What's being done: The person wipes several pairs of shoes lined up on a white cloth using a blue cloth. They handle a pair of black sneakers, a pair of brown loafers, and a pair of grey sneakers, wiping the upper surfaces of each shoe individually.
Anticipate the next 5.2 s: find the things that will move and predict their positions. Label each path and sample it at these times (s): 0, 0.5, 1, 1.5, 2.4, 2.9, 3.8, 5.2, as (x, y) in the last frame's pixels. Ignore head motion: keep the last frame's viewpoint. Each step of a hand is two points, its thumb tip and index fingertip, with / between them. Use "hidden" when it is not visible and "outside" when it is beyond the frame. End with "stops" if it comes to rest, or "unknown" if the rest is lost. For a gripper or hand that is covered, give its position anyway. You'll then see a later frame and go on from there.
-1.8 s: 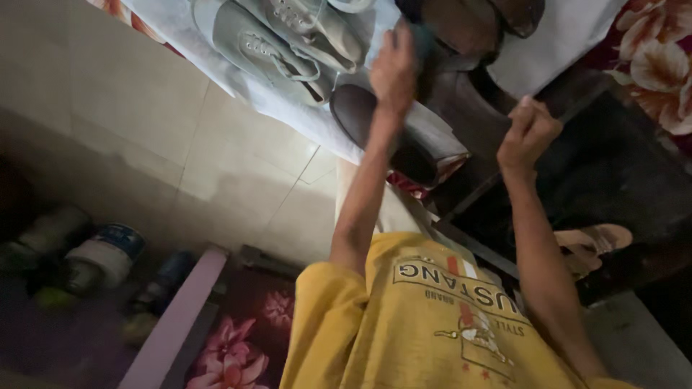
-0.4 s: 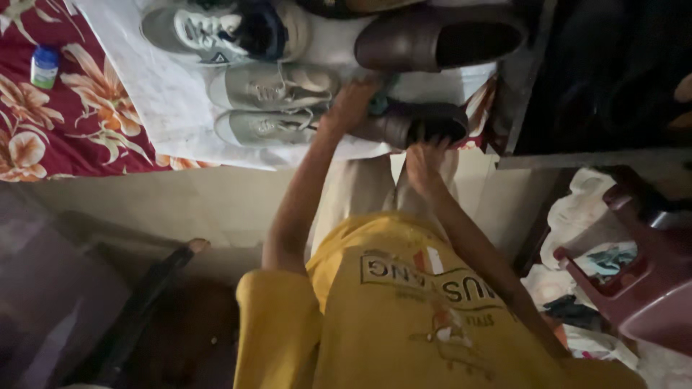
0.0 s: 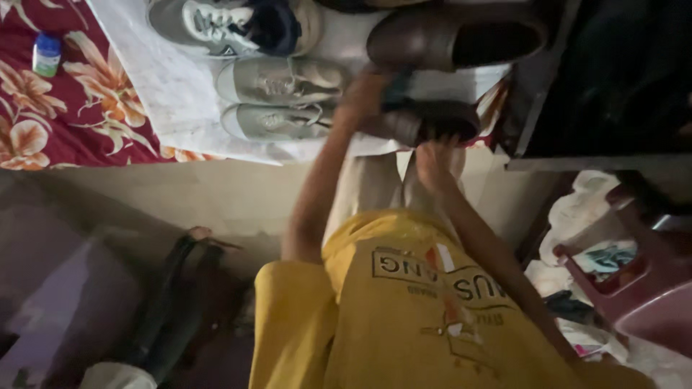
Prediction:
blue cloth: (396, 86) (398, 106) (351, 90) (325, 87) (339, 85) (379, 78) (327, 91) (358, 133)
brown loafer: (419, 122) (409, 115) (379, 106) (367, 113) (382, 100) (372, 84) (397, 99) (443, 120)
left hand: (382, 97)/(395, 78) (392, 115)/(395, 94) (356, 117)/(345, 94) (345, 102)/(325, 85) (367, 99)/(341, 97) (403, 106)/(393, 90) (349, 98)/(337, 76) (353, 149)/(362, 122)
right hand: (423, 157)/(424, 141) (430, 149)/(423, 135) (425, 138)/(415, 131) (391, 118)/(407, 116) (388, 74)/(413, 83) (397, 55)/(426, 68) (431, 126)/(431, 117) (532, 10)/outside

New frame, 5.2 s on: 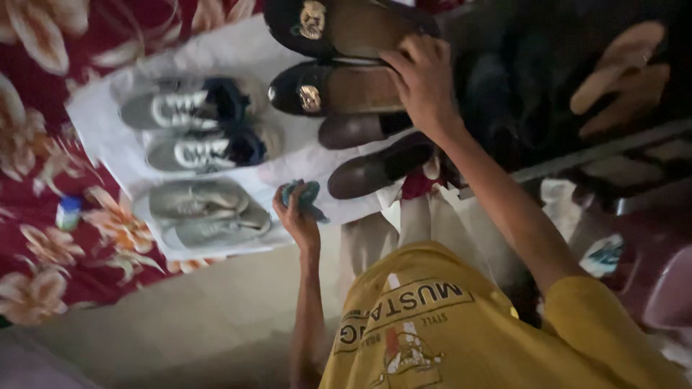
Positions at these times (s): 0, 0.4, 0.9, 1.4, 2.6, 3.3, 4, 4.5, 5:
blue cloth: (303, 197) (436, 139) (466, 136) (388, 144) (307, 62) (329, 113) (355, 124) (283, 157) (321, 160)
brown loafer: (378, 169) (378, 169) (378, 169) (393, 164) (302, 77) (322, 75) stops
brown loafer: (365, 128) (365, 128) (365, 128) (381, 119) hidden hidden hidden (365, 28) (365, 28)
pair of black flats with gold buckles: (351, 59) (587, 58) (607, 65) stops
black lace-up sneaker: (492, 108) (492, 108) (492, 108) (492, 108) (372, 200) (366, 173) (350, 188) (359, 183) (339, 182)
black lace-up sneaker: (538, 92) (538, 92) (538, 92) (532, 89) (373, 159) (353, 139) (337, 153) (349, 141) (334, 134)
left hand: (304, 212)/(303, 187) (434, 147)/(432, 126) (465, 143)/(466, 126) (400, 162)/(402, 134) (345, 66)/(344, 33) (342, 137)/(327, 120) (357, 145)/(351, 130) (316, 168)/(296, 153) (346, 174)/(333, 163)
right hand: (390, 69)/(384, 57) (593, 87)/(608, 75) (536, 119)/(542, 111) (511, 141)/(523, 123) (401, 186)/(384, 179) (376, 153)/(372, 142) (371, 160)/(364, 147) (378, 155)/(370, 142) (380, 150)/(364, 131)

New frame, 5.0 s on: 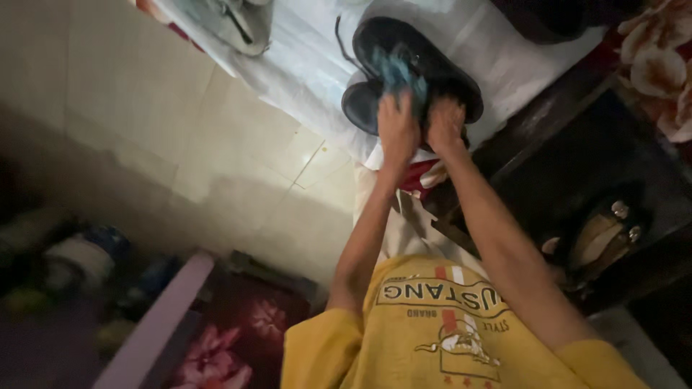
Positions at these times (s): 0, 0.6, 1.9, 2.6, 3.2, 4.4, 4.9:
blue cloth: (400, 76) (374, 76) (366, 77) (377, 91) (373, 88) (378, 56) (424, 71)
black lace-up sneaker: (381, 112) (402, 116) (372, 118) (367, 101) (362, 104) (362, 96) (346, 94)
black lace-up sneaker: (416, 67) (431, 68) (423, 71) (424, 54) (421, 53) (418, 46) (422, 43)
left hand: (405, 112)/(407, 90) (373, 105)/(369, 88) (385, 103)/(366, 83) (381, 104)/(364, 84) (388, 111)/(376, 90) (385, 78)/(380, 54) (414, 87)/(413, 62)
right hand: (431, 122)/(438, 93) (445, 114)/(447, 98) (422, 159)/(427, 118) (432, 139)/(421, 114) (432, 146)/(426, 119) (422, 134)/(416, 110) (433, 138)/(425, 109)

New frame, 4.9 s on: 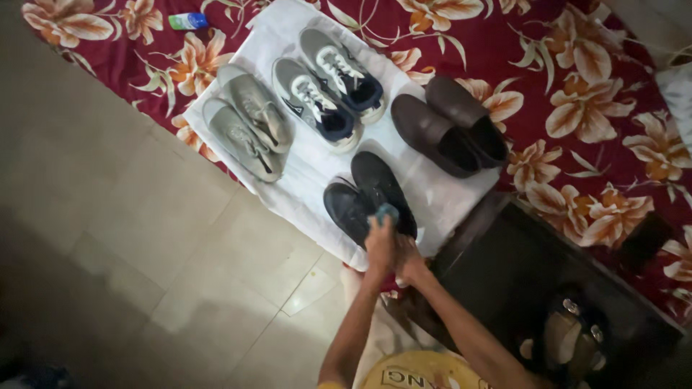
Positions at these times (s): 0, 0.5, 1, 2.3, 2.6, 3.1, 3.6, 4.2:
blue cloth: (386, 215) (377, 195) (360, 185) (401, 216) (384, 194) (387, 218) (393, 227) (359, 201)
black lace-up sneaker: (384, 197) (392, 214) (388, 214) (394, 220) (393, 222) (392, 223) (394, 221) (395, 217)
left hand: (379, 225)/(378, 208) (381, 201)/(379, 183) (377, 195)/(381, 182) (410, 221)/(411, 216) (395, 207)/(397, 202) (392, 232)/(395, 219) (375, 239)/(377, 220) (359, 225)/(361, 209)
right hand: (394, 266)/(387, 242) (383, 269)/(394, 236) (372, 258)/(386, 230) (385, 266)/(386, 243) (386, 264)/(388, 242) stops

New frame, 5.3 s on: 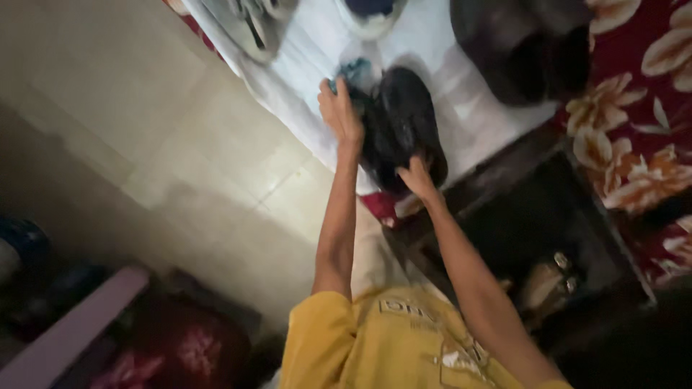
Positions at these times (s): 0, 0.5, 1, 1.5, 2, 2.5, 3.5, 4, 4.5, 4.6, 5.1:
blue cloth: (350, 76) (365, 88) (407, 119) (399, 87) (380, 94) (398, 120) (345, 110) (336, 89) (343, 99) (362, 140) (386, 101)
black lace-up sneaker: (374, 135) (368, 123) (368, 122) (368, 122) (368, 122) (368, 122) (371, 139) (370, 127) (358, 116) (352, 114) (359, 134)
black lace-up sneaker: (414, 124) (420, 115) (422, 113) (424, 127) (413, 122) (406, 117) (416, 122) (421, 108) (410, 97) (402, 100) (434, 126)
left hand: (347, 107)/(345, 86) (371, 128)/(372, 105) (415, 143)/(418, 122) (415, 93)/(421, 75) (414, 89)/(423, 68) (424, 110)/(430, 100) (344, 132)/(338, 113) (350, 130)/(338, 105) (362, 132)/(350, 109) (376, 155)/(370, 131) (423, 85)/(418, 80)
right hand: (397, 167)/(407, 150) (404, 159)/(410, 143) (404, 156)/(414, 133) (397, 159)/(412, 135) (392, 165)/(403, 142) (396, 183)/(405, 146) (399, 166)/(406, 142) (402, 153)/(412, 146) (412, 168)/(419, 150) (420, 174)/(418, 162) (467, 134)/(461, 141)

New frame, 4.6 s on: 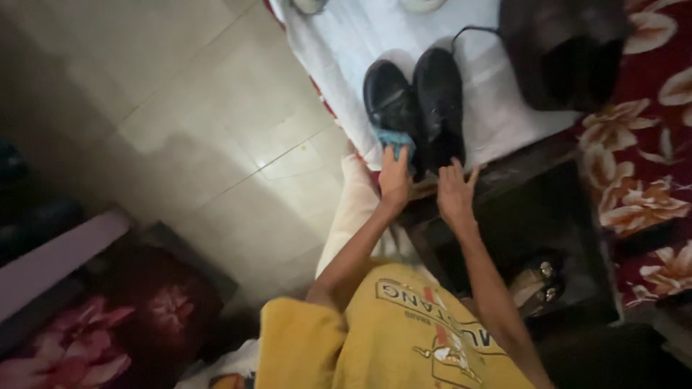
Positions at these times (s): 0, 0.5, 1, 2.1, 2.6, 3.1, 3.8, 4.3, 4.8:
blue cloth: (396, 142) (431, 108) (463, 104) (433, 133) (420, 138) (415, 132) (408, 123) (424, 110) (419, 79)
black lace-up sneaker: (394, 113) (402, 137) (402, 137) (410, 123) (403, 131) (403, 141) (417, 132) stops
black lace-up sneaker: (439, 108) (468, 142) (471, 152) (479, 115) stops
left hand: (406, 159)/(406, 134) (473, 101)/(469, 94) (466, 134)/(465, 117) (421, 138)/(424, 131) (431, 148)/(436, 147) (415, 127)/(419, 124) (434, 152)/(441, 146) (417, 118)/(429, 103) (403, 113)/(413, 89)
right hand: (443, 187)/(445, 174) (507, 159)/(496, 164) (524, 155)/(508, 172) (410, 189)/(417, 174) (386, 192)/(398, 171) (389, 185)/(396, 175) (407, 181)/(413, 170) (409, 180)/(416, 165) (414, 176)/(416, 167)

